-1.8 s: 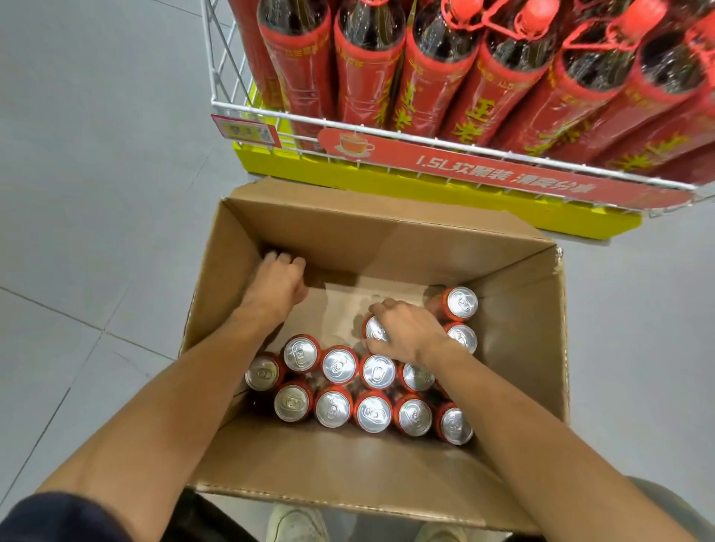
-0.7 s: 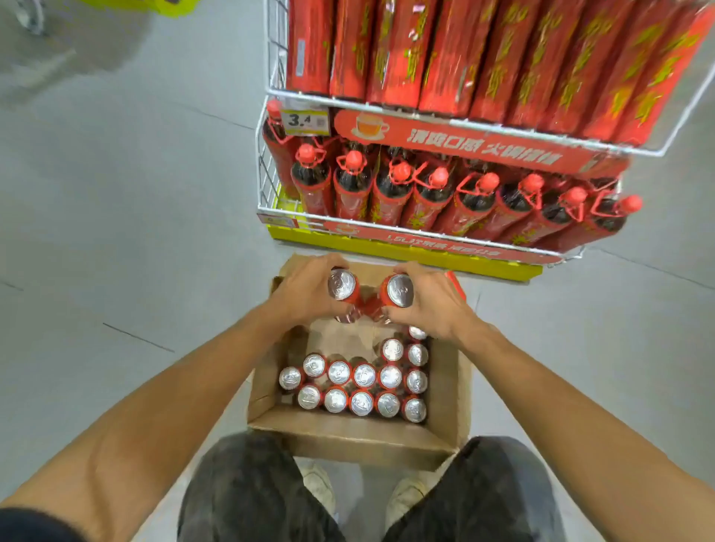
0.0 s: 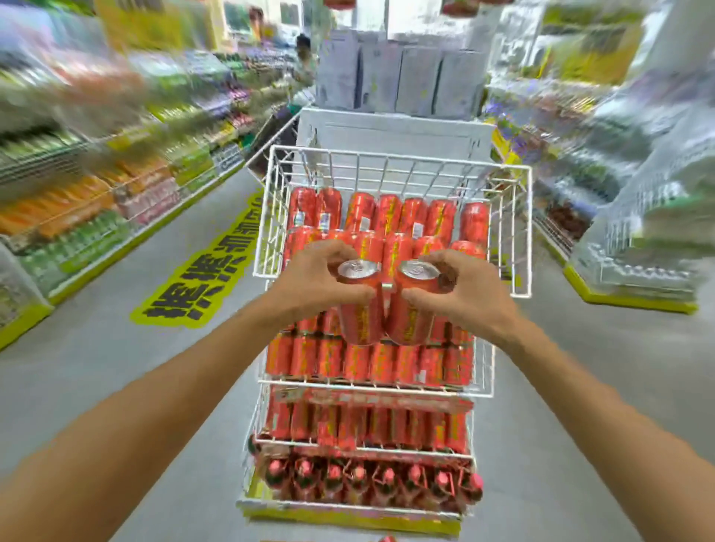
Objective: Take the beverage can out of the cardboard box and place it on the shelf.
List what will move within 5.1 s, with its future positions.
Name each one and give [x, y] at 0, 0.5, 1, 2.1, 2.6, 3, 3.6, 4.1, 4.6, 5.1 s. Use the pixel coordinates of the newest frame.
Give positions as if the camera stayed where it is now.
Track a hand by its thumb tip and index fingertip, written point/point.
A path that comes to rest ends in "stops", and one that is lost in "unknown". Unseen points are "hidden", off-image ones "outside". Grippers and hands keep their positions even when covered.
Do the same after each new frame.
red beverage can: [360, 302] [359, 238] [314, 244] [310, 207] [312, 202] stops
red beverage can: [413, 302] [398, 243] [351, 241] [341, 207] stops
left hand: [372, 294]/[362, 270] [388, 218]/[362, 209] [333, 218]/[314, 221] [324, 185]/[312, 195] [318, 188]/[300, 199] [340, 231]/[321, 226] [350, 423]/[336, 413] outside outside outside
right hand: [405, 296]/[417, 270] [393, 224]/[400, 225] [342, 214]/[358, 226] [336, 189]/[354, 197] [343, 183]/[358, 199] [366, 220]/[384, 214] [363, 414]/[379, 387] outside outside outside

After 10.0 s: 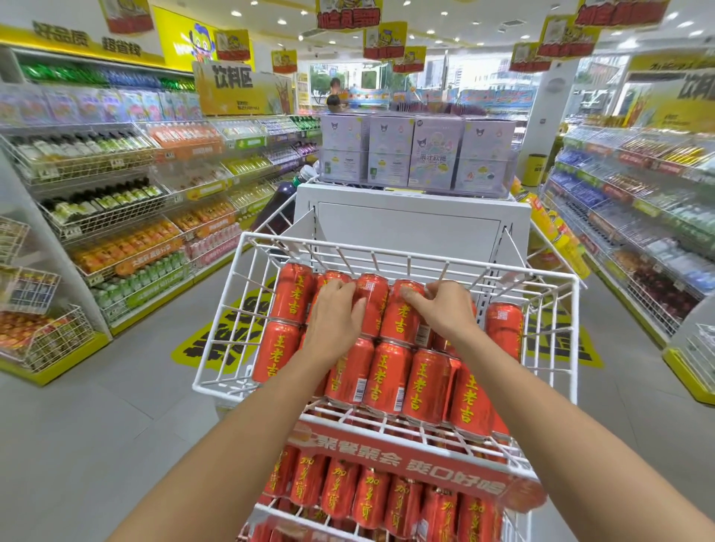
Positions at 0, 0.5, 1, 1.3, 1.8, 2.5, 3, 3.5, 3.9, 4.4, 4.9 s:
left hand: [363, 301]/[355, 294] [325, 398]/[309, 381] outside outside outside outside outside outside outside outside outside
right hand: [403, 288]/[424, 303] [374, 406]/[414, 369] outside outside outside outside outside outside outside outside outside

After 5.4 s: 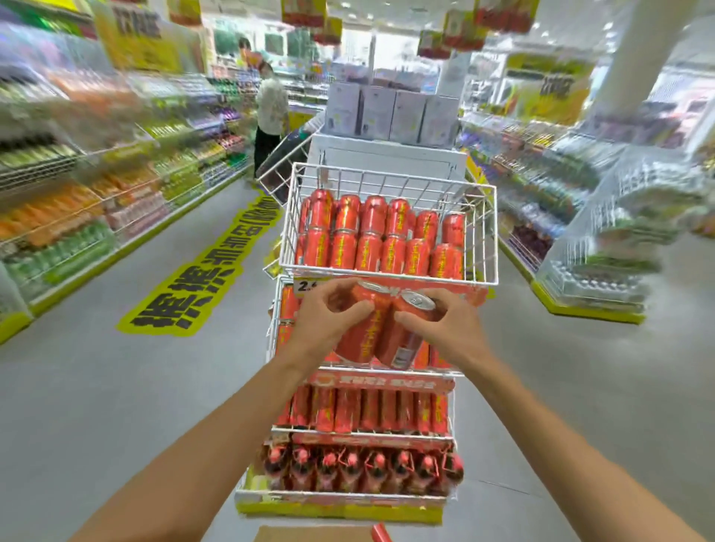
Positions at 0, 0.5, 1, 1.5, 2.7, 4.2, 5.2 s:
red beverage can: [362, 323] [417, 238] [422, 218] [425, 220] [423, 222] stops
red beverage can: [404, 330] [450, 241] [451, 218] [449, 221] [441, 229] stops
left hand: [373, 308]/[361, 287] [437, 219]/[418, 208] [437, 200]/[420, 194] [440, 202]/[424, 210] [434, 203]/[418, 208] [397, 363]/[366, 370] outside
right hand: [396, 317]/[407, 303] [445, 226]/[451, 221] [442, 199]/[450, 205] [442, 205]/[452, 210] [437, 212]/[449, 223] [448, 366]/[453, 342] outside

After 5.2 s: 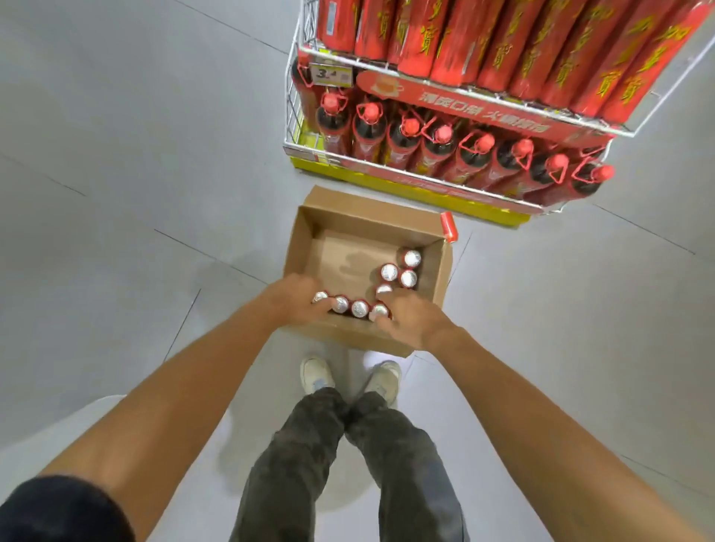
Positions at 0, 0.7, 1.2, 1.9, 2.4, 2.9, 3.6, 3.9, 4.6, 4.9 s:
red beverage can: [321, 300] [321, 300] [322, 300] [328, 274] [330, 262] [326, 249] hidden hidden hidden hidden
red beverage can: [340, 304] [340, 304] [338, 302] [342, 283] [348, 264] [358, 246] hidden hidden hidden hidden
left hand: [337, 300]/[311, 308] [331, 284]/[321, 279] [329, 293]/[321, 292] [338, 263]/[332, 265] [339, 258]/[333, 254] [337, 240]/[336, 230] unknown
right hand: [374, 312]/[382, 311] [341, 295]/[345, 291] [341, 295]/[346, 299] [349, 275]/[354, 283] [344, 270]/[354, 254] [354, 249]/[362, 234] unknown

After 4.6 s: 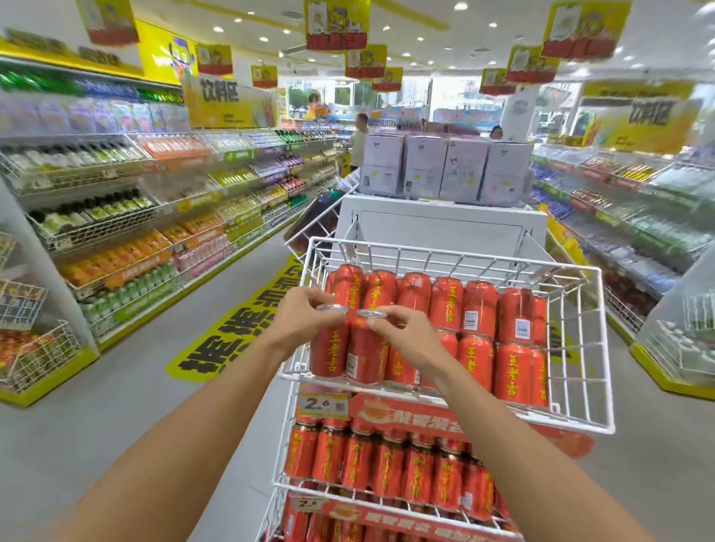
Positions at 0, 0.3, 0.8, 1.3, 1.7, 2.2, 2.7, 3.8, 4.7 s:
red beverage can: [328, 341] [334, 342] [334, 337] [334, 342] [339, 345] [339, 345] [340, 350] hidden hidden
left hand: [345, 316]/[338, 314] [350, 316]/[336, 319] [349, 307]/[336, 302] [343, 311]/[332, 313] [350, 313]/[337, 316] [349, 310]/[338, 322] [343, 340]/[324, 344] outside outside
right hand: [368, 322]/[368, 317] [365, 319]/[374, 328] [368, 306]/[386, 323] [360, 313]/[383, 338] [362, 315]/[384, 340] [361, 313]/[383, 336] [383, 331]/[399, 336] outside outside

